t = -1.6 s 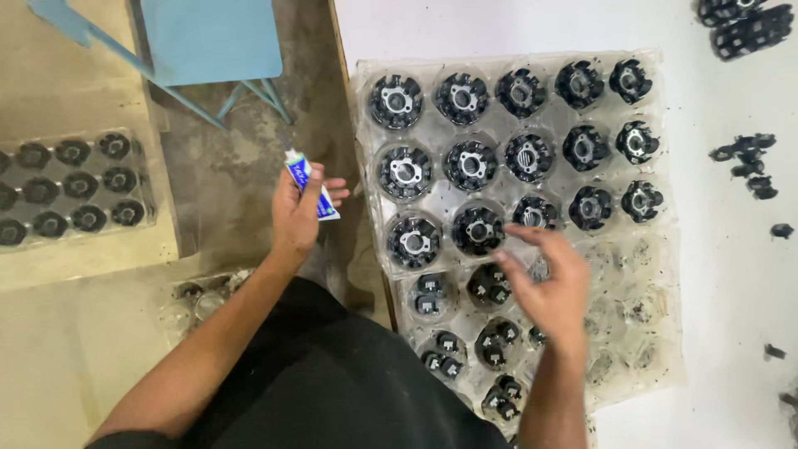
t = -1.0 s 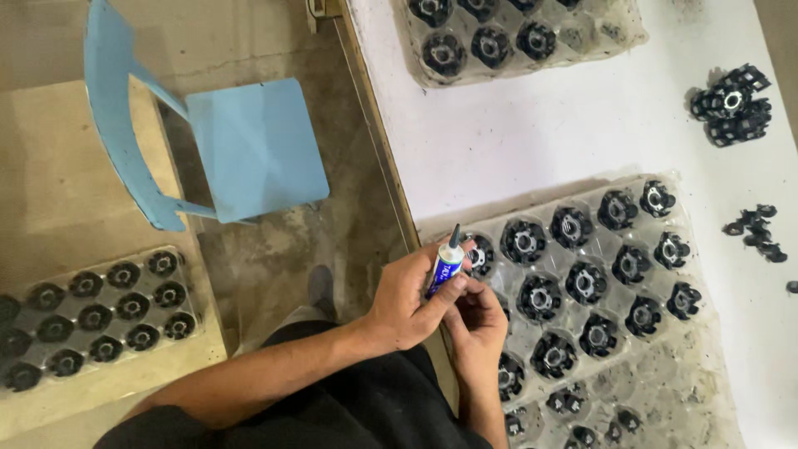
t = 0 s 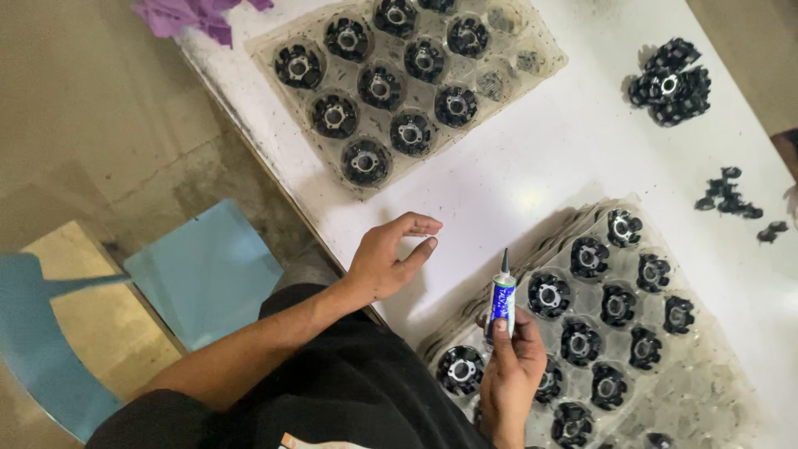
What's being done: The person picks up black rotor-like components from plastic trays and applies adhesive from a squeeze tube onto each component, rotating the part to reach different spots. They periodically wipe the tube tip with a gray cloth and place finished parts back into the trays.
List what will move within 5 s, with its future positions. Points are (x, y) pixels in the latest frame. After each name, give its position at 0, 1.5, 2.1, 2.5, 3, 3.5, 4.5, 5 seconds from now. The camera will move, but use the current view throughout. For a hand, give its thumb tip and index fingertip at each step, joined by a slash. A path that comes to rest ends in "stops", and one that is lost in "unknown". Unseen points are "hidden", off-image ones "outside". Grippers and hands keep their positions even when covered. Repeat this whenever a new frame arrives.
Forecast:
white and blue adhesive tube: (503, 303) (341, 206) (314, 204) (308, 201) (310, 204) (310, 201) (313, 198) (341, 213)
black rotor component: (298, 65) (245, 41) (244, 80) (245, 84) (248, 85) (235, 73) (253, 90) (282, 55)
left hand: (433, 246)/(436, 227) (242, 58)/(281, 32) (259, 89)/(292, 97) (269, 94)/(297, 104) (278, 100)/(303, 105) (269, 85)/(299, 93) (281, 93)/(314, 109) (325, 44)/(329, 50)
right hand: (502, 321)/(505, 310) (344, 217)/(348, 237) (322, 213)/(309, 239) (322, 216)/(298, 243) (324, 222)/(300, 248) (323, 213)/(301, 245) (322, 209)/(305, 237) (336, 221)/(332, 257)

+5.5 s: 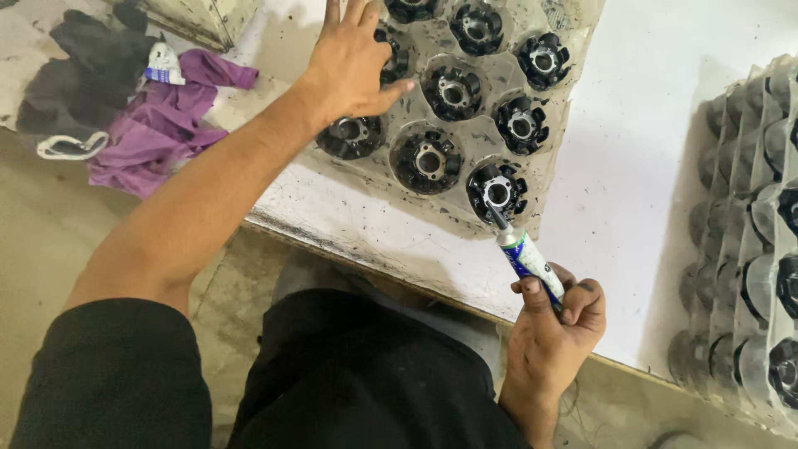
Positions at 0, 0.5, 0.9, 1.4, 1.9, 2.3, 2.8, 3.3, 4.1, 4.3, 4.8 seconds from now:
white and blue adhesive tube: (529, 263) (525, 275) (506, 288) (509, 306) (505, 303) (505, 306) (505, 306) (513, 302) (528, 303) (512, 311) (538, 317)
black rotor component: (388, 56) (410, 142) (437, 168) (469, 185) (464, 192) (461, 195) (447, 198) (448, 209) (399, 89) (393, 77) (379, 53)
left hand: (407, 85)/(373, 62) (378, 135)/(395, 109) (399, 158)/(441, 132) (460, 199)/(482, 176) (467, 198)/(487, 183) (463, 199)/(484, 184) (406, 176)/(448, 160) (409, 181)/(451, 181) (360, 48)/(395, 50) unknown
right hand: (529, 281)/(566, 307) (524, 293)/(561, 320) (508, 302)/(545, 340) (517, 310)/(546, 373) (526, 314)/(547, 381) (524, 315)/(544, 381) (521, 317)/(545, 367) (528, 315)/(550, 374) (531, 313)/(562, 369) (517, 321)/(551, 380) (544, 332)/(571, 378)

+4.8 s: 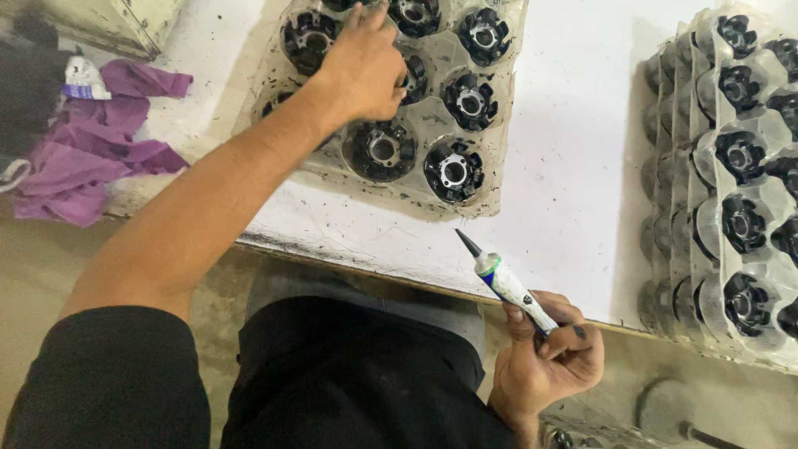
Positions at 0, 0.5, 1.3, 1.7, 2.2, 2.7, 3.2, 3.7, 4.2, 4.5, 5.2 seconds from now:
white and blue adhesive tube: (510, 288) (519, 270) (484, 288) (476, 284) (478, 286) (478, 279) (486, 276) (484, 271) (500, 277) (510, 280) (509, 279)
black rotor component: (409, 79) (409, 134) (402, 178) (404, 178) (401, 170) (382, 165) (388, 181) (386, 172) (402, 77) (404, 66) (404, 66)
black rotor component: (382, 148) (382, 148) (382, 148) (382, 148) (382, 148) (382, 148) (382, 148) (382, 148) (382, 148) (382, 148) (397, 141)
left hand: (396, 88)/(382, 71) (414, 141)/(402, 141) (405, 175)/(430, 159) (421, 186)/(440, 171) (413, 168)/(433, 162) (354, 151)/(394, 137) (362, 163)/(403, 161) (355, 153)/(398, 157) (409, 30)/(409, 37) (408, 70)/(417, 64) (401, 194)/(382, 162)
right hand: (517, 302)/(548, 342) (510, 290)/(550, 317) (492, 294)/(530, 347) (501, 284)/(524, 350) (503, 291)/(526, 353) (501, 288)/(525, 336) (504, 280)/(528, 341) (496, 277)/(531, 336) (504, 287)/(537, 341) (513, 291)/(544, 339) (505, 293)/(544, 321)

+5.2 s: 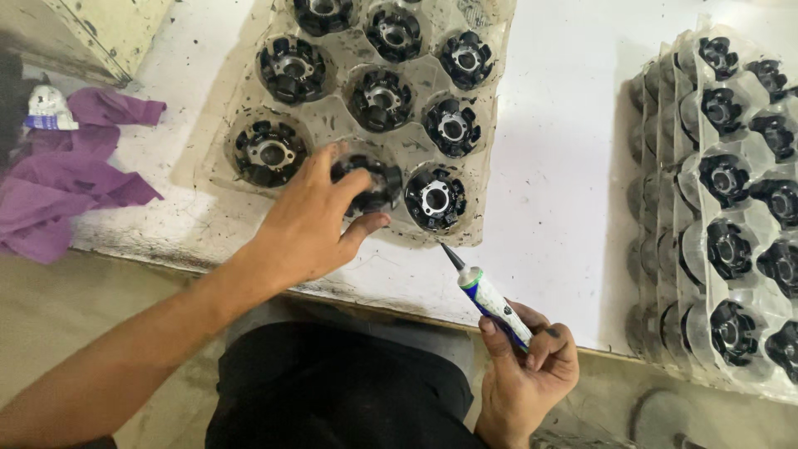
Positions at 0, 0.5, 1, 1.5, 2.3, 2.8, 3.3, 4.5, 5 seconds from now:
white and blue adhesive tube: (494, 307) (482, 302) (456, 308) (447, 306) (436, 315) (440, 319) (453, 311) (453, 301) (501, 310)
black rotor component: (365, 185) (243, 170) (296, 202) (296, 206) (317, 230) (318, 229) (311, 229) (347, 228) (364, 179)
left hand: (382, 222)/(363, 188) (280, 219)/(210, 129) (345, 202)/(298, 126) (263, 178)/(304, 152) (366, 248)/(388, 211) (363, 235)/(388, 202) (307, 207)/(353, 180) (314, 193)/(359, 187) (361, 157)/(372, 149)
right hand: (490, 322)/(530, 351) (484, 320)/(523, 350) (463, 322)/(501, 360) (452, 319)/(493, 362) (457, 322)/(488, 382) (464, 331)/(494, 390) (464, 320)/(496, 379) (473, 313)/(503, 363) (505, 318)/(536, 370)

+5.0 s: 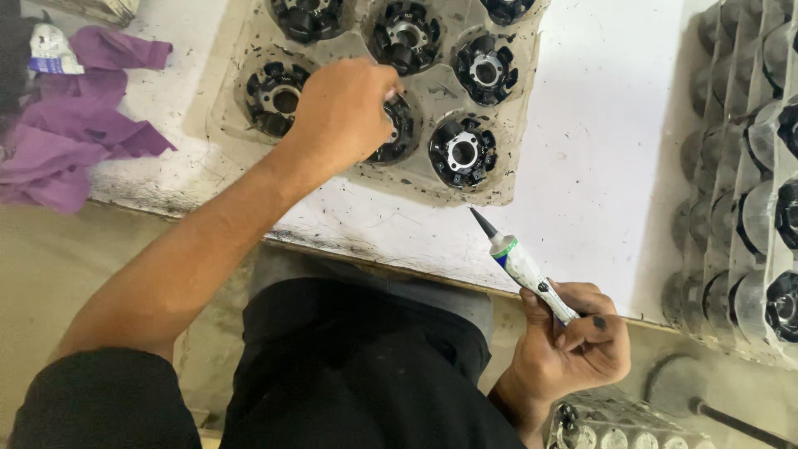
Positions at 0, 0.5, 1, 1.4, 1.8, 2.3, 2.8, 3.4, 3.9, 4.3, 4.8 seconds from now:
white and blue adhesive tube: (529, 274) (577, 283) (554, 227) (537, 244) (496, 283) (486, 289) (484, 292) (487, 293) (492, 281) (493, 280) (495, 274)
black rotor component: (387, 128) (371, 118) stops
black rotor component: (463, 151) (463, 151) (469, 222) (421, 165) (402, 166) (406, 192) (409, 194) (397, 194) (401, 195) (403, 193) (405, 189)
left hand: (383, 106)/(394, 97) (492, 194)/(446, 165) (491, 265)/(449, 216) (387, 182)/(409, 106) (354, 144)/(410, 103) (408, 205)/(439, 171) (413, 202)/(444, 171) (370, 175)/(411, 146) (362, 172)/(406, 151) (366, 167)/(412, 154) (363, 155)/(419, 150)
right hand: (533, 282)/(563, 337) (576, 294)/(603, 344) (558, 252)/(568, 263) (537, 262)/(562, 265) (499, 289)/(534, 338) (502, 290)/(522, 356) (500, 301)/(527, 366) (499, 298)/(530, 366) (506, 290)/(532, 351) (500, 284)/(531, 349) (510, 284)/(541, 347)

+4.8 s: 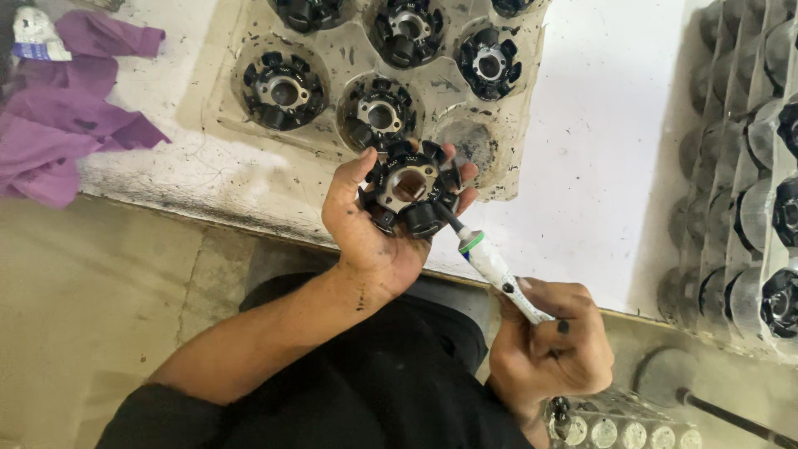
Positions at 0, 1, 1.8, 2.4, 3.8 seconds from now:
white and blue adhesive tube: (496, 271) (613, 309) (545, 257) (491, 284) (510, 279)
black rotor component: (410, 186) (475, 146) stops
black rotor component: (489, 64) (489, 64) (436, 159) (423, 193) (424, 183)
left hand: (365, 150)/(421, 145) (523, 96)/(479, 68) (408, 175)/(439, 110) (436, 211)/(457, 165) (391, 154)/(428, 134)
right hand: (511, 281)/(542, 344) (620, 324)/(622, 365) (543, 273)/(580, 297) (491, 289)/(533, 338) (516, 282)/(536, 336)

